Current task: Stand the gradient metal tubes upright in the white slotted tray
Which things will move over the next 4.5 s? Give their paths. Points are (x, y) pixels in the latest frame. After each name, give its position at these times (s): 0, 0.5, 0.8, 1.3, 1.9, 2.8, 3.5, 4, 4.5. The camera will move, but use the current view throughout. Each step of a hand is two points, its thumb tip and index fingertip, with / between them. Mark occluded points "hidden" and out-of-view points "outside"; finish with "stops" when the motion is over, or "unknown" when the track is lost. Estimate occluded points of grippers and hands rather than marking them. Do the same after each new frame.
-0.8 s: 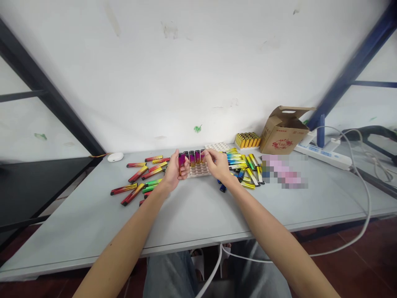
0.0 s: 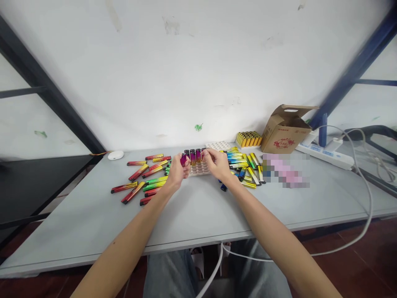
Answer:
purple-gold gradient tube: (183, 162) (185, 162) (191, 162) (197, 163) (204, 153) stops
left hand: (183, 151)/(185, 165) (184, 152)/(188, 165) (190, 155)/(196, 159) (205, 164)/(204, 167) (208, 173)/(209, 170) (197, 178)/(205, 179) (194, 177)/(204, 178) (198, 178)/(205, 173) (201, 178)/(204, 174)
right hand: (205, 153)/(201, 157) (205, 152)/(201, 157) (208, 149)/(204, 153) (203, 153)/(199, 154) (207, 147)/(208, 144) (203, 156)/(200, 153) (204, 156)/(199, 153) (223, 145)/(219, 143) (228, 159)/(226, 153)

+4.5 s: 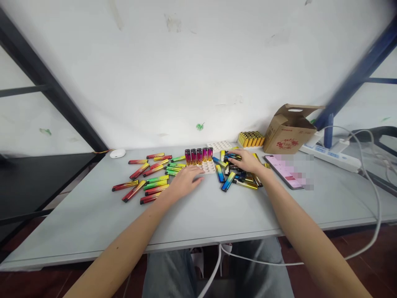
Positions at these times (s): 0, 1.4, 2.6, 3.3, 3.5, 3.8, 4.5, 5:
right hand: (229, 159)/(228, 153) (241, 161)/(240, 155) (240, 147)/(237, 149) (221, 166)/(220, 157) stops

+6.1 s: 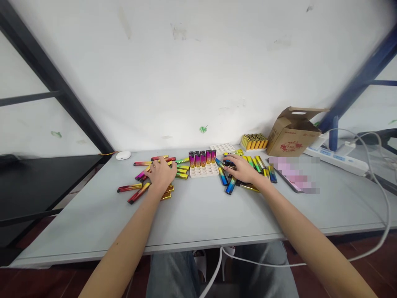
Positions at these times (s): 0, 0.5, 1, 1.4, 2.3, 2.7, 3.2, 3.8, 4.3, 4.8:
purple-gold gradient tube: (144, 173) (145, 172) (145, 171) (145, 170) (197, 160) (209, 154) (220, 153) (220, 158) (217, 159) (217, 161)
left hand: (173, 163)/(165, 161) (151, 164)/(147, 162) (150, 170)/(145, 167) (149, 171)/(146, 166) (193, 162)/(190, 158) (203, 166)/(207, 167) (202, 172)/(205, 172) (205, 176)/(208, 176) (205, 176)/(208, 176) (198, 169)/(199, 172)
right hand: (225, 167)/(222, 160) (225, 167)/(223, 160) (225, 167)/(222, 160) (225, 167)/(222, 160) (203, 165)/(200, 155) (204, 155)/(201, 157) (216, 149)/(211, 148) (219, 147)/(221, 158) (215, 150)/(217, 160) (216, 151)/(216, 161)

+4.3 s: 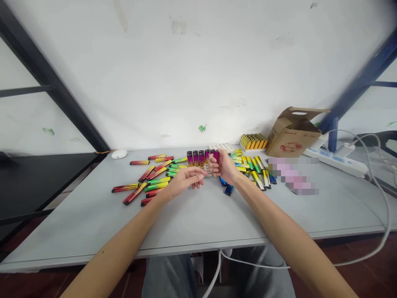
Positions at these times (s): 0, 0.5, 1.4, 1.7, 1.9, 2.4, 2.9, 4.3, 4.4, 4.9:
left hand: (203, 176)/(206, 177) (197, 169)/(197, 172) (194, 172)/(197, 174) (193, 172)/(195, 173) (190, 170)/(193, 171) (188, 171)/(192, 172) (172, 162)/(174, 160) (182, 172)/(183, 162) (182, 172)/(182, 163) (182, 171)/(184, 168)
right hand: (215, 150)/(216, 160) (215, 151)/(215, 161) (215, 147)/(214, 152) (211, 155)/(209, 155) (210, 159)/(208, 155) (212, 159)/(208, 153) (213, 159)/(211, 149) (218, 164)/(218, 162) (217, 164)/(218, 163) (217, 163)/(220, 164)

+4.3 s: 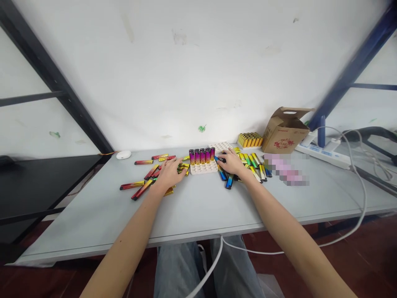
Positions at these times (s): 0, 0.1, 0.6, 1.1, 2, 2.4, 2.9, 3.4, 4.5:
blue-gold gradient tube: (220, 161) (220, 161) (219, 160) (223, 151) (223, 151) (227, 154) (224, 154) (221, 156) (220, 149)
right hand: (218, 161)/(217, 159) (217, 161)/(218, 161) (217, 161)/(220, 161) (221, 151)/(224, 151) (218, 146)/(215, 151) (226, 142)/(226, 154) (221, 144)/(223, 154) (220, 145)/(219, 155) (219, 145)/(212, 145)

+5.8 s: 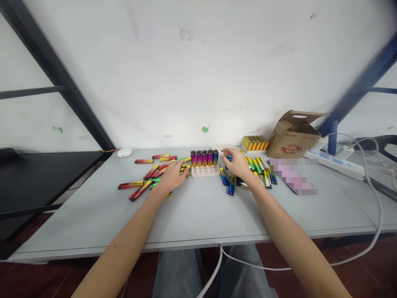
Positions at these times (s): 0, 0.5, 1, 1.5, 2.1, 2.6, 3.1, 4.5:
blue-gold gradient tube: (223, 176) (223, 174) (226, 160) (236, 145) (230, 156) (230, 156) (227, 158) (212, 163)
left hand: (188, 169)/(187, 164) (187, 169)/(188, 169) (188, 169)/(188, 168) (188, 169)/(188, 168) (188, 169)/(188, 168) (187, 169)/(188, 168) (187, 169)/(188, 168) (184, 161)/(186, 164)
right hand: (222, 159)/(220, 153) (220, 181)/(220, 167) (222, 159)/(225, 151) (234, 144)/(238, 143) (232, 142)/(231, 155) (229, 146)/(229, 155) (224, 148)/(224, 156) (213, 163)/(211, 159)

